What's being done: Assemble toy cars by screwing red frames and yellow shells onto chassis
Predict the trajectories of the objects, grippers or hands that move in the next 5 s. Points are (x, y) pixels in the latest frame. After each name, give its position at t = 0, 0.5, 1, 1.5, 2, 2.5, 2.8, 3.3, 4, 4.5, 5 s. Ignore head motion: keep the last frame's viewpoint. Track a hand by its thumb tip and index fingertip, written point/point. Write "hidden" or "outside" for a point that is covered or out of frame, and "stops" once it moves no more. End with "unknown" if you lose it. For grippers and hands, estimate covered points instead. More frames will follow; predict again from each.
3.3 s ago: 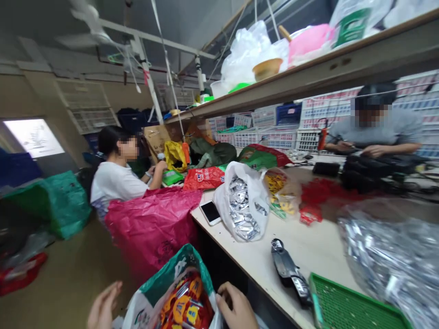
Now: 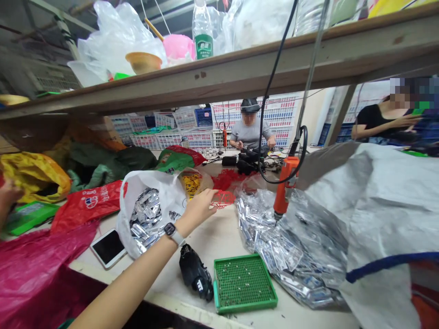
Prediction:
black toy car chassis: (195, 272) (195, 272) (192, 274) (168, 282) (170, 271) (166, 272) (170, 293) (179, 292) (165, 310) (164, 301) (166, 301)
red plastic roll-cage frame: (222, 199) (219, 250) (236, 238) (214, 262) (199, 255) (190, 267) (195, 278) (185, 288) (173, 307) (168, 298) (170, 299)
left hand: (214, 206)/(218, 192) (216, 269)/(216, 220) (200, 260)/(178, 244) (164, 266)/(169, 248) (167, 267)/(162, 242) (161, 264)/(162, 238) (171, 261)/(173, 238) (180, 261)/(181, 243) outside/(169, 246) (173, 299)/(174, 251) (169, 284)/(175, 252)

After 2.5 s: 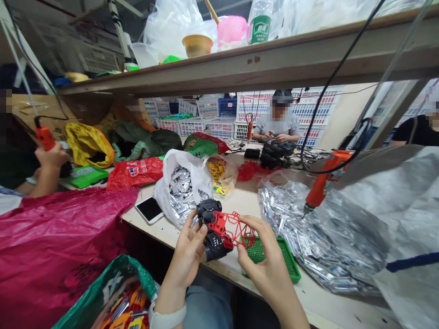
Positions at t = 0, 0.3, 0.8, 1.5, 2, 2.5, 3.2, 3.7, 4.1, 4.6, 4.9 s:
black toy car chassis: (211, 230) (213, 247) (221, 247) (223, 251) (222, 245) (224, 245) (207, 234) (203, 235) (216, 236) (225, 217) (225, 217)
red plastic roll-cage frame: (232, 230) (235, 240) (225, 246) (226, 252) (222, 245) (225, 245) (207, 232) (203, 233) (216, 234) (225, 214) (225, 214)
left hand: (207, 223)/(199, 207) (214, 224)/(207, 210) (219, 226)/(215, 214) (225, 263)/(210, 213) (228, 246)/(216, 217) (225, 235)/(217, 218) (199, 217)/(194, 211) (199, 215)/(195, 212) (224, 221)/(220, 217) (188, 214)/(192, 210) (187, 212)/(191, 213)
right hand: (243, 242)/(238, 222) (252, 246)/(237, 230) (238, 245)/(218, 231) (241, 240)/(231, 215) (229, 249)/(231, 216) (231, 248)/(235, 214) (230, 243)/(218, 223) (224, 242)/(217, 223) (229, 237)/(225, 226) (236, 233)/(231, 225) (236, 233)/(230, 225)

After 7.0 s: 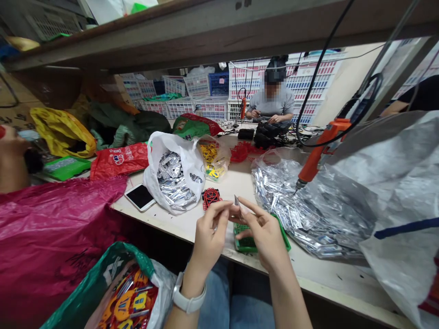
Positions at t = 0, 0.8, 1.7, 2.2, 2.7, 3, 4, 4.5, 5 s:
black toy car chassis: (211, 200) (217, 207) (207, 206) (209, 212) (210, 214) (208, 210) (209, 208) (215, 208) (234, 208)
red plastic roll-cage frame: (211, 198) (215, 206) (206, 207) (203, 212) (203, 213) (201, 210) (207, 209) (213, 210) (233, 207)
silver side panel: (237, 203) (247, 200) (219, 203) (212, 213) (210, 212) (213, 209) (219, 202) (226, 208) (267, 199)
left hand: (229, 213)/(236, 206) (219, 205)/(206, 195) (214, 214)/(195, 195) (207, 207)/(200, 199) (206, 207)/(204, 196) (211, 206)/(197, 198) (203, 201)/(196, 196) (208, 202)/(196, 202) (215, 204)/(212, 192)
right hand: (238, 208)/(235, 198) (245, 206)/(245, 194) (221, 219)/(218, 198) (219, 222)/(209, 205) (216, 219)/(213, 206) (217, 218)/(214, 207) (227, 215)/(223, 213) (227, 214)/(228, 203) (265, 207)/(264, 200)

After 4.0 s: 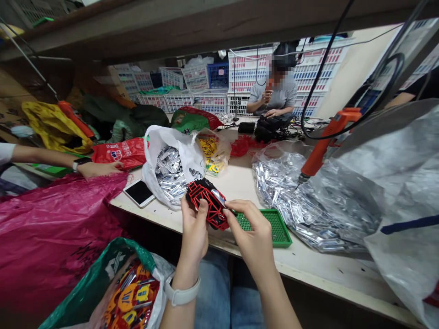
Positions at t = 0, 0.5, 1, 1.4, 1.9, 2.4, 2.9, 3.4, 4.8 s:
black toy car chassis: (209, 204) (214, 204) (234, 204) (231, 214) (228, 210) (221, 201) (217, 199) (199, 200) (201, 199)
red plastic roll-cage frame: (206, 205) (213, 206) (233, 203) (230, 213) (225, 211) (218, 205) (214, 202) (192, 202) (192, 204)
silver side panel: (219, 197) (226, 203) (269, 194) (257, 197) (266, 201) (241, 204) (231, 197) (205, 200) (207, 200)
left hand: (203, 197)/(195, 191) (208, 198)/(196, 198) (215, 199)/(212, 187) (212, 220)/(212, 195) (227, 226)/(218, 196) (234, 224)/(214, 192) (226, 219)/(211, 191) (208, 203)/(197, 191) (200, 205)/(189, 185)
right hand: (227, 211)/(223, 209) (227, 209)/(229, 199) (267, 203)/(265, 195) (263, 204)/(256, 200) (267, 203)/(267, 203) (241, 216)/(245, 210) (236, 210)/(230, 201) (216, 216)/(206, 206) (217, 216)/(213, 206)

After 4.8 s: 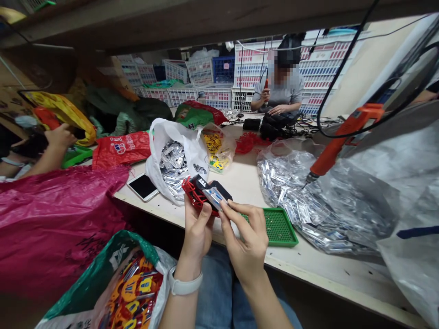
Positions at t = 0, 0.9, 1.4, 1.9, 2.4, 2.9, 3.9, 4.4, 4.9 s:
black toy car chassis: (207, 196) (206, 199) (204, 198) (208, 198) (210, 199) (206, 201) (206, 202) (223, 210) (225, 210)
red plastic roll-cage frame: (199, 200) (197, 203) (196, 203) (202, 203) (201, 204) (197, 207) (199, 205) (215, 210) (219, 211)
silver side panel: (215, 196) (210, 201) (208, 203) (228, 201) (217, 203) (210, 203) (208, 205) (223, 209) (225, 207)
orange electric screwdriver: (340, 142) (340, 142) (340, 142) (340, 142) (340, 142) (340, 142) (340, 142) (340, 142) (323, 175)
left hand: (207, 201)/(195, 180) (215, 203)/(196, 180) (213, 205)/(196, 181) (209, 211)/(192, 182) (210, 213)/(194, 180) (215, 204)/(191, 181) (215, 203)/(200, 189) (229, 206)/(208, 184) (231, 203)/(212, 186)
right hand: (224, 213)/(220, 203) (222, 215)/(215, 212) (222, 219)/(215, 213) (241, 219)/(239, 209) (232, 218)/(226, 210) (224, 218)/(218, 213) (229, 221)/(221, 218) (362, 147)/(329, 150) (292, 187)/(293, 187)

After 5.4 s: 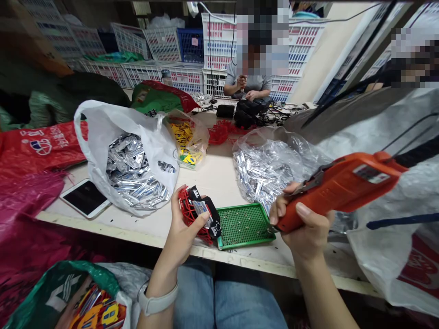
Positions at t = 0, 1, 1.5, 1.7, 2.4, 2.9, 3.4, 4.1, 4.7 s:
black toy car chassis: (201, 216) (199, 218) (250, 267) (250, 264) (248, 262) (248, 262) (248, 262) (203, 240) (206, 244)
red plastic roll-cage frame: (193, 218) (191, 220) (252, 275) (251, 272) (249, 269) (248, 269) (248, 269) (193, 242) (196, 246)
silver side panel: (202, 211) (197, 215) hidden hidden hidden hidden hidden (201, 232) (205, 236)
orange electric screwdriver: (338, 190) (353, 185) hidden hidden hidden hidden hidden hidden hidden
left hand: (207, 209)/(186, 187) (202, 211)/(185, 188) (226, 288)/(248, 233) (225, 283)/(247, 229) (229, 279)/(245, 228) (230, 279)/(246, 227) (231, 278)/(246, 226) (200, 224)/(181, 202) (204, 227)/(187, 204)
right hand: (293, 203)/(286, 192) (321, 187)/(308, 176) (316, 196)/(300, 176) (322, 203)/(302, 178) (318, 201)/(296, 175) (324, 201)/(308, 177) (327, 202)/(307, 177) (348, 182)/(320, 175) (286, 174)/(259, 179)

